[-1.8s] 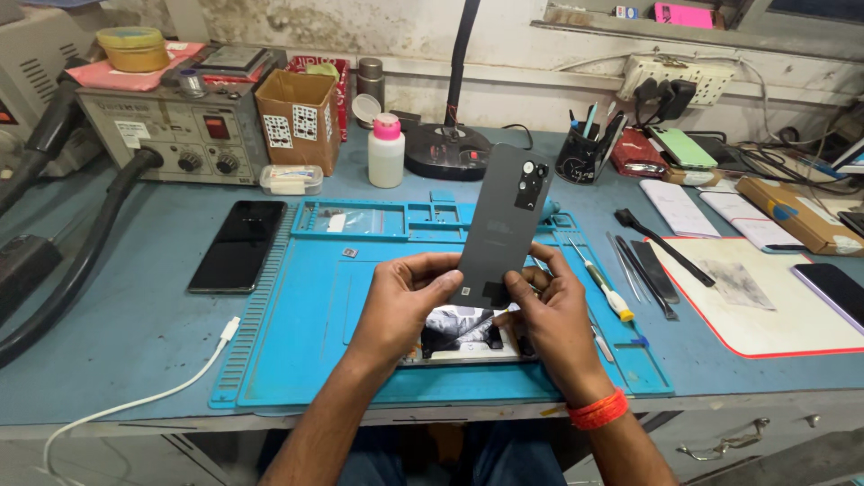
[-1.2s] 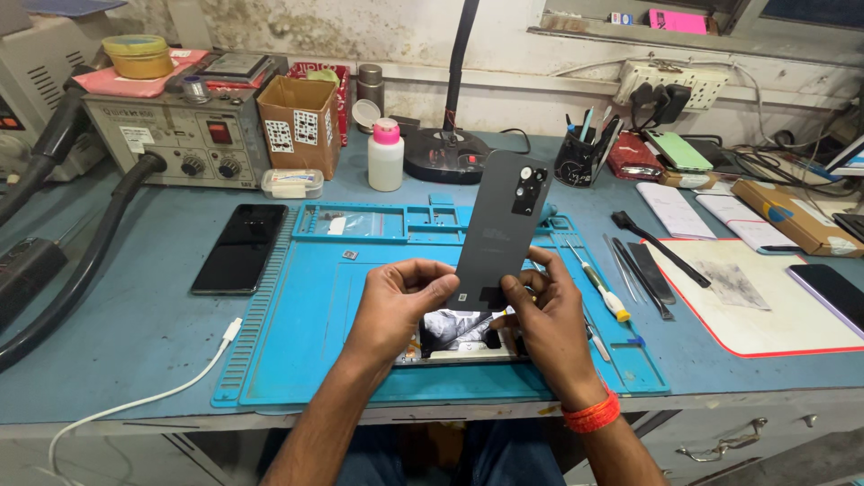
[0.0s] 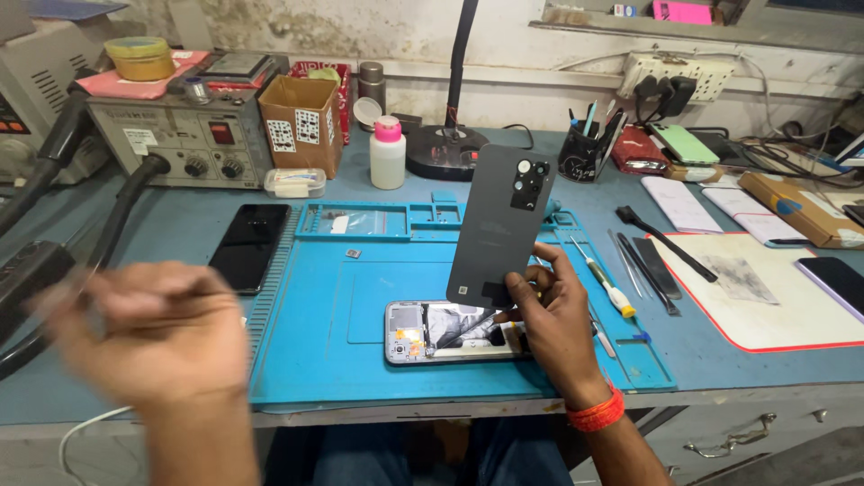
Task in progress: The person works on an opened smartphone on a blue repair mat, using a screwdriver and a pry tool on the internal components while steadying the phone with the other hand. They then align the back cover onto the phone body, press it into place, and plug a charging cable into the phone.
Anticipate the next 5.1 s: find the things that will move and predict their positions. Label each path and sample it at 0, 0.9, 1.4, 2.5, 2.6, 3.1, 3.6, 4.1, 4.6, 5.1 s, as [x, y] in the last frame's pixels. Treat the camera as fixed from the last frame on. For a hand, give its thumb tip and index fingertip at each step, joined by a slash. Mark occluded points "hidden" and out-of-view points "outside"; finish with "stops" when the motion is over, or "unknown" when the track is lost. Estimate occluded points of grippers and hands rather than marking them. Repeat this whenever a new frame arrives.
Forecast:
purple phone back cover: [501, 227] [454, 258] [460, 261] [459, 325] [455, 326] [451, 330] [457, 330] [458, 332] [454, 332] [449, 330]
opened smartphone body: [456, 332] [456, 332] [456, 332] [455, 352] [453, 354] [452, 357] [455, 355] [457, 354] [453, 353] [449, 350]
left hand: [38, 290]/[100, 303] [381, 226]/[430, 222] [389, 230]/[422, 222] [405, 376]/[415, 312] [403, 376]/[414, 314] [395, 380]/[410, 308] [397, 378]/[409, 307] [391, 372]/[407, 314] [403, 383]/[407, 326] [412, 371]/[405, 320]
right hand: [510, 275]/[516, 246] [513, 283]/[516, 266] [485, 297]/[535, 221] [478, 363]/[471, 298] [475, 369]/[469, 302] [476, 369]/[464, 314] [486, 370]/[470, 320] [487, 371]/[476, 320] [483, 366]/[461, 335] [470, 378]/[455, 322]

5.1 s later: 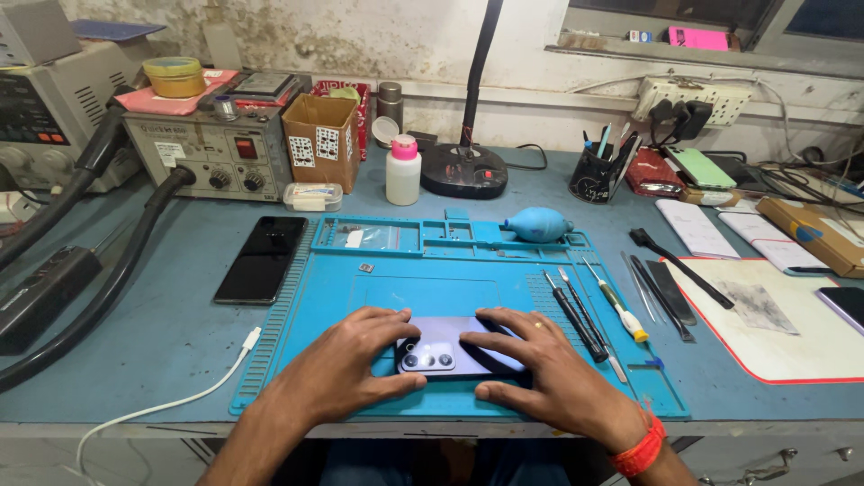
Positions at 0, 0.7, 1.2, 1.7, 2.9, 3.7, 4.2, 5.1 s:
opened smartphone body: [459, 366] [450, 340] [478, 306] [489, 310] [363, 292] [370, 293] [371, 293] [394, 294]
white wall charger cable: [162, 408] [162, 408] [162, 408] [162, 408] outside outside stops
off-white USB hub charging cable: hidden hidden hidden hidden outside [23, 326] outside outside
left hand: [421, 386]/[415, 334] [401, 340]/[413, 313] [451, 303]/[447, 260] [462, 306]/[460, 272] [263, 354]/[263, 340] [150, 437]/[143, 433] [238, 461]/[255, 473] [322, 355]/[324, 362]
right hand: [478, 396]/[465, 338] [469, 364]/[438, 320] [492, 341]/[480, 312] [493, 352]/[475, 326] [372, 305]/[351, 277] [383, 310]/[364, 284] [382, 312]/[365, 285] [385, 313]/[391, 283]

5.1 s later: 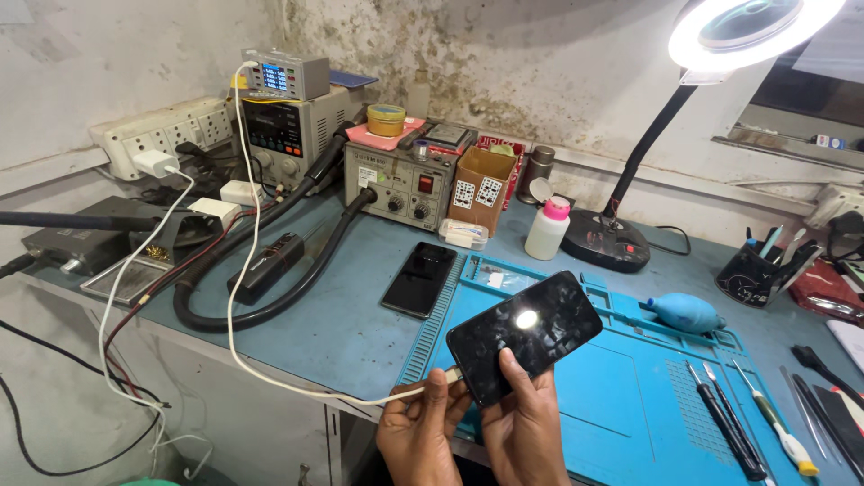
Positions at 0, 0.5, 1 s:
opened smartphone body: [524, 337] [512, 333] [492, 336]
left hand: [440, 375]/[437, 382] [431, 381]/[427, 392] [428, 390]/[421, 403]
right hand: [510, 354]/[517, 327] [490, 357]/[502, 328] [479, 357]/[483, 328]

